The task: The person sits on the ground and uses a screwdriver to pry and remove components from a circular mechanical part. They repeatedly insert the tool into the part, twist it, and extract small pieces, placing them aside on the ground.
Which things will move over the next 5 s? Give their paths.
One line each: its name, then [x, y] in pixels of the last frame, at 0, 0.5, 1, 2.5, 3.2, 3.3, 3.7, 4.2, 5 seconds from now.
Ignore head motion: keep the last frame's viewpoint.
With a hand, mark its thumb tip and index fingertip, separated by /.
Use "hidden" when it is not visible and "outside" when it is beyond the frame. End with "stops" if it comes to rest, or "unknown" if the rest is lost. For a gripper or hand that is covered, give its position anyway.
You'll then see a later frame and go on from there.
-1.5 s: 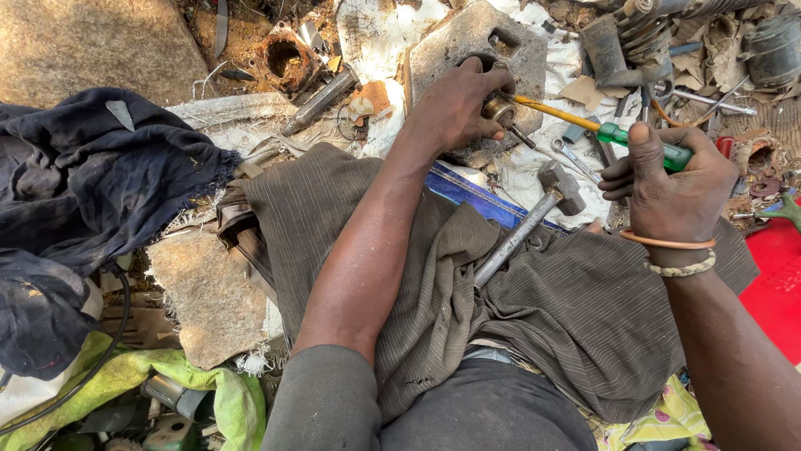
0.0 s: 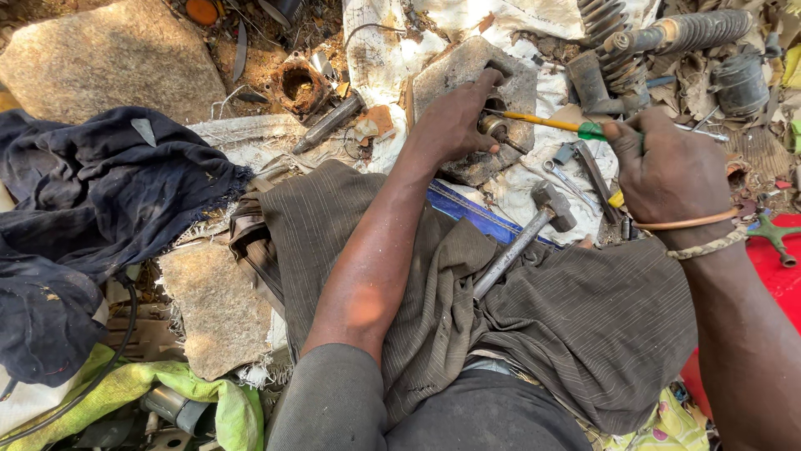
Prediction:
green-handled screwdriver with yellow shaft: [581, 128] [574, 120] [585, 123] [586, 117] [581, 115] [585, 111] [582, 110] [587, 113] [551, 191]
circular spoked metal housing: [491, 119] [492, 115] [499, 118] [497, 116] [498, 116] [500, 114] [500, 115] [502, 114] [538, 134]
small motor core with shaft: [497, 132] [499, 126] [504, 131] [505, 125] [506, 123] [506, 122] [506, 125] [510, 124] [535, 143]
left hand: [496, 149]/[496, 80] [499, 148]/[499, 82] [502, 149]/[503, 83] [503, 142]/[511, 98] [504, 142]/[513, 93] [503, 142]/[513, 91] [504, 141]/[514, 80] [505, 141]/[514, 76] [528, 165]/[551, 94]
right hand: [599, 141]/[622, 129] [596, 134]/[610, 126] [608, 132]/[624, 122] [548, 107]/[570, 103] [541, 111]/[576, 86] [545, 110]/[582, 79] [541, 106]/[567, 85] [555, 107]/[590, 81] [599, 135]/[535, 138]

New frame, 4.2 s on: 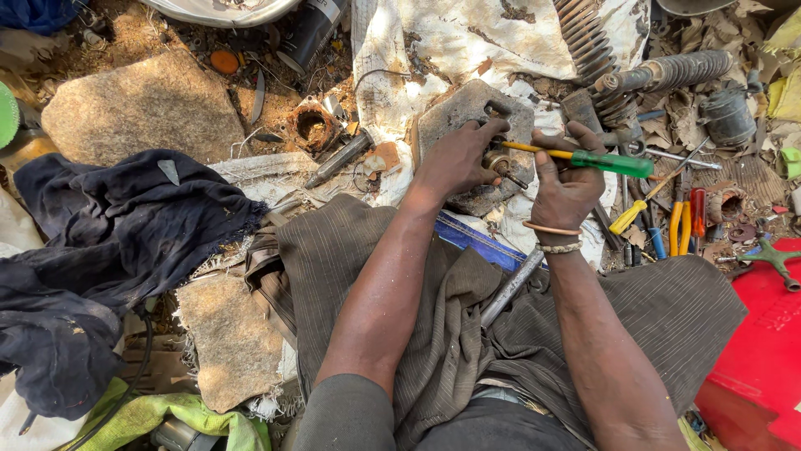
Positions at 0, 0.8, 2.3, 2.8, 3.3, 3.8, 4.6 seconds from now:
green-handled screwdriver with yellow shaft: [572, 157] [545, 228] [651, 262] [658, 262] [634, 259] [634, 293] [649, 291]
circular spoked metal housing: [494, 158] [528, 176] [618, 237] [655, 220] [627, 218] [637, 249] [572, 243]
small motor core with shaft: [502, 167] [526, 184] [576, 246] [544, 250] outside outside outside
left hand: [498, 183]/[503, 124] [520, 206]/[537, 141] [558, 225]/[551, 217] [510, 227]/[502, 218] outside [560, 309]/[546, 292] [525, 220]/[595, 214]
right hand: [542, 152]/[572, 129] [586, 175]/[526, 179] [673, 249]/[657, 218] [705, 244]/[674, 215] [678, 242]/[634, 218] [699, 266]/[640, 234] [615, 287]/[635, 246]

